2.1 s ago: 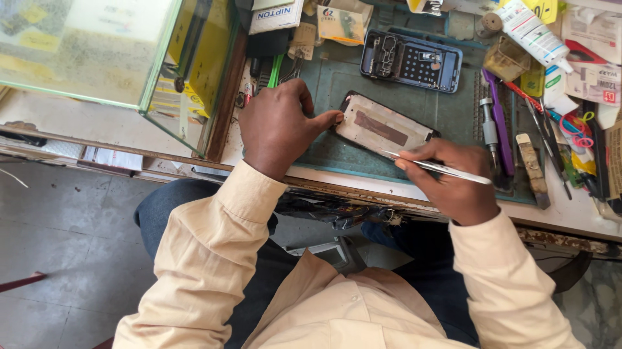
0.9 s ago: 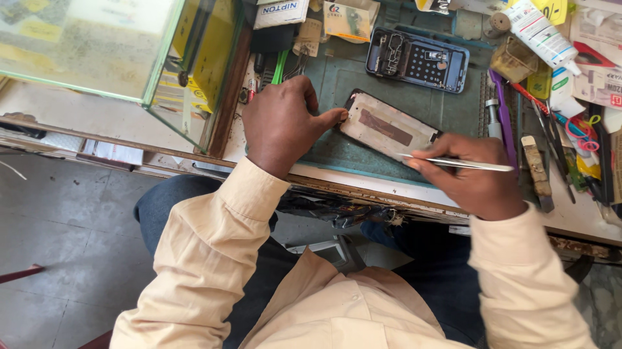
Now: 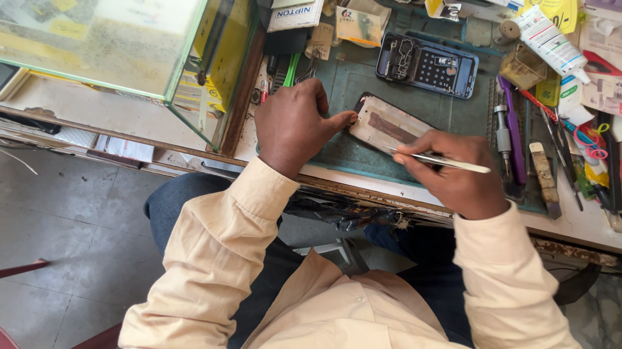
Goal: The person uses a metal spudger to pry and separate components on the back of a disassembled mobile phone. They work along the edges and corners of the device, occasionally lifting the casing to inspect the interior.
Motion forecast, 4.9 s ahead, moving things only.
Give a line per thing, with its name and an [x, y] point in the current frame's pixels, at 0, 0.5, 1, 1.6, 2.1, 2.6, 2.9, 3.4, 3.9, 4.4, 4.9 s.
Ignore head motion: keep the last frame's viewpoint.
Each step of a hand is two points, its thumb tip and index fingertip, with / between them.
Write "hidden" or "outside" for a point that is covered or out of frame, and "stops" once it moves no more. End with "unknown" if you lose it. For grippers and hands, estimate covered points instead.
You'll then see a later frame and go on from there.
phone display frame with silver back: [396, 130] [389, 121] [377, 118] stops
metal tweezers: [440, 161] [402, 142] [422, 133] [408, 127] [407, 123] [404, 130] [407, 122] [410, 121] [408, 127] [406, 124] [403, 127]
left hand: [355, 119]/[318, 114] [352, 115]/[320, 113] [361, 133]/[351, 124] [348, 132]/[326, 128] [352, 139]/[330, 130] [358, 140]/[328, 131] stops
right hand: [400, 160]/[409, 152] [369, 142]/[376, 132] [392, 132]/[395, 120] [378, 121]/[378, 115] [374, 117]/[375, 114] [368, 127]/[373, 124] [371, 119]/[374, 117] [371, 123]/[376, 112] [371, 124]/[376, 118] [369, 122]/[374, 120] [365, 124]/[371, 122]

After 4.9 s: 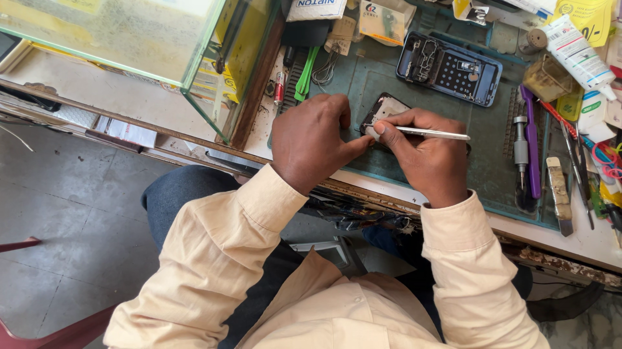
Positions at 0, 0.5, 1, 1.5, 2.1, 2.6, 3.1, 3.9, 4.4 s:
phone display frame with silver back: [395, 116] [394, 116] [394, 115] [394, 118] [393, 113] [393, 113] [394, 114] [391, 115] [405, 130]
metal tweezers: [418, 131] [418, 127] [416, 130] [419, 123] [419, 126] [418, 125] [416, 124] [418, 124] [461, 139]
left hand: [369, 142]/[340, 128] [369, 142]/[339, 127] [370, 143]/[338, 127] [369, 144]/[338, 127] [369, 142]/[338, 127] [368, 142]/[339, 127] [369, 143]/[337, 128] [347, 123]/[371, 111] [358, 138]/[370, 112]
right hand: [379, 125]/[385, 124] [377, 127]/[383, 126] [376, 129]/[381, 126] [382, 120]/[386, 116] [380, 124]/[384, 120] [378, 125]/[384, 120] [379, 122]/[383, 118] [377, 130]/[381, 126] [414, 154]/[422, 149]

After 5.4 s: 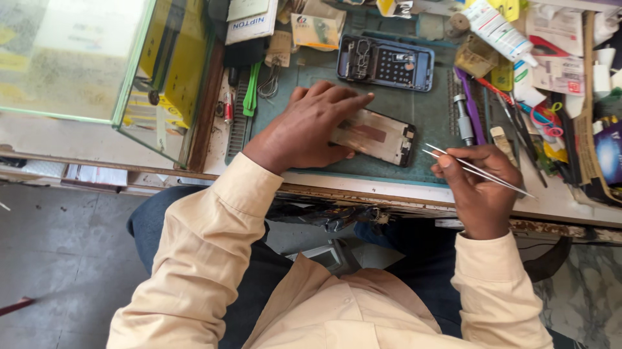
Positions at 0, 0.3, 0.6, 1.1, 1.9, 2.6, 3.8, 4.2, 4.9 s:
phone display frame with silver back: [371, 135] [368, 130] [373, 120] [376, 138] [359, 169] [343, 165] [339, 163] stops
metal tweezers: [478, 171] [474, 171] [469, 172] [464, 169] [477, 168] [454, 198] [447, 206] [441, 208] [429, 198]
left hand: [349, 156]/[374, 91] [342, 159]/[367, 92] [358, 159]/[355, 100] [361, 152]/[361, 126] [368, 183]/[365, 165] [348, 175]/[346, 164] [346, 171]/[347, 164] [347, 171]/[347, 166] [347, 169]/[352, 164]
right hand: [445, 160]/[453, 154] [441, 160]/[449, 154] [436, 161]/[444, 153] [433, 158]/[439, 151] [445, 156]/[451, 150] [421, 187]/[421, 178] [412, 191]/[412, 178] [409, 191]/[411, 178] [398, 184]/[398, 168]

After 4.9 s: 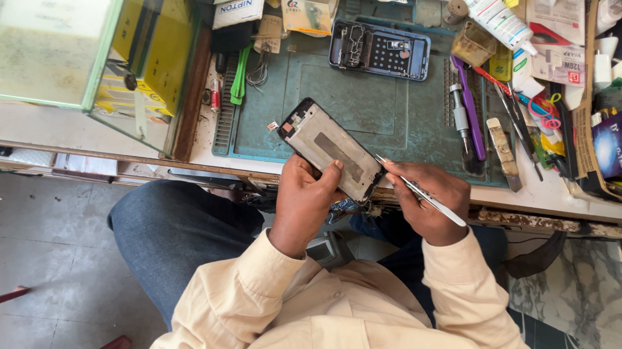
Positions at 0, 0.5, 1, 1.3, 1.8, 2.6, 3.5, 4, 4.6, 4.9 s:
metal tweezers: [422, 191] [438, 199] [432, 193] [434, 186] [437, 204] [424, 204] [415, 191] [432, 193] [419, 200] [406, 188]
right hand: [392, 176]/[391, 160] [405, 182]/[404, 169] [400, 179]/[396, 164] [397, 181]/[395, 161] [400, 187]/[405, 174] [393, 182]/[396, 175] [380, 169]/[386, 162] [393, 175]/[399, 165] [385, 178]/[392, 173] [376, 167]/[381, 161]

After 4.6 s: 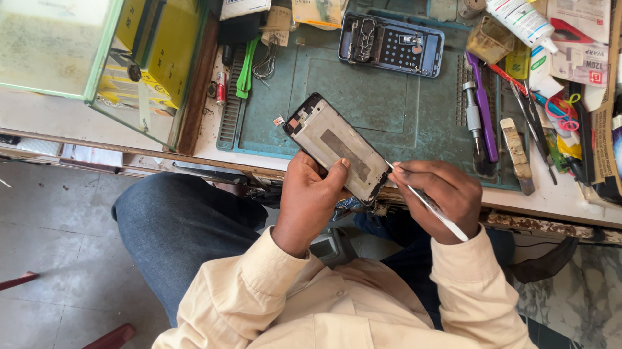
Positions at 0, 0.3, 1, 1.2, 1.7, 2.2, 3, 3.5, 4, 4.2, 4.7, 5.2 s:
phone display frame with silver back: [338, 149] [336, 149] [339, 148] [337, 148] [341, 149] [343, 150] [348, 152] [367, 146] [369, 124] stops
metal tweezers: [427, 201] [413, 188] [431, 200] [419, 195] [446, 191] [412, 180] [440, 191] [431, 185] [434, 148] [431, 151] [426, 154] [428, 155]
left hand: [347, 160]/[349, 155] [347, 159]/[352, 155] [347, 160]/[347, 155] [347, 159]/[348, 154] [349, 159]/[347, 152] [350, 160]/[350, 151] [350, 161]/[350, 146] [365, 168]/[369, 146] [346, 117]/[341, 98] [346, 116]/[331, 88] [290, 62]/[295, 47] [280, 112]/[279, 100]
right hand: [392, 177]/[399, 172] [383, 166]/[389, 159] [394, 177]/[403, 172] [386, 171]/[394, 167] [405, 173]/[415, 165] [386, 158]/[393, 153] [388, 188]/[418, 163] [381, 190]/[416, 161] [386, 163]/[418, 131] [382, 162]/[417, 133] stops

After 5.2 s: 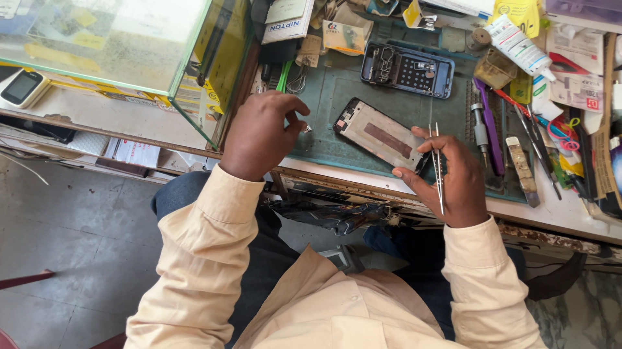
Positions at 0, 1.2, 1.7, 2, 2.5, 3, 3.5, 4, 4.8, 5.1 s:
phone display frame with silver back: [383, 137] [382, 138] [383, 137] [383, 139] [384, 141] [384, 153] stops
metal tweezers: [438, 169] [436, 171] [497, 174] [489, 172] [463, 172] [468, 180] [476, 179] [472, 180] [472, 179] [455, 161]
left hand: [304, 125]/[305, 113] [276, 68]/[278, 67] [401, 206]/[408, 154] [403, 205]/[410, 157] [368, 166]/[351, 98] [373, 175]/[346, 113] [394, 202]/[409, 164] [398, 195]/[401, 155] [409, 217]/[411, 165] [406, 229]/[419, 170]
right hand: [395, 172]/[426, 150] [395, 172]/[422, 152] [483, 142]/[465, 125] [470, 140]/[452, 131] [442, 154]/[447, 144] [449, 155]/[445, 150] [449, 160]/[454, 149] [447, 161]/[449, 155] [447, 159]/[451, 150] [422, 156]/[422, 145]

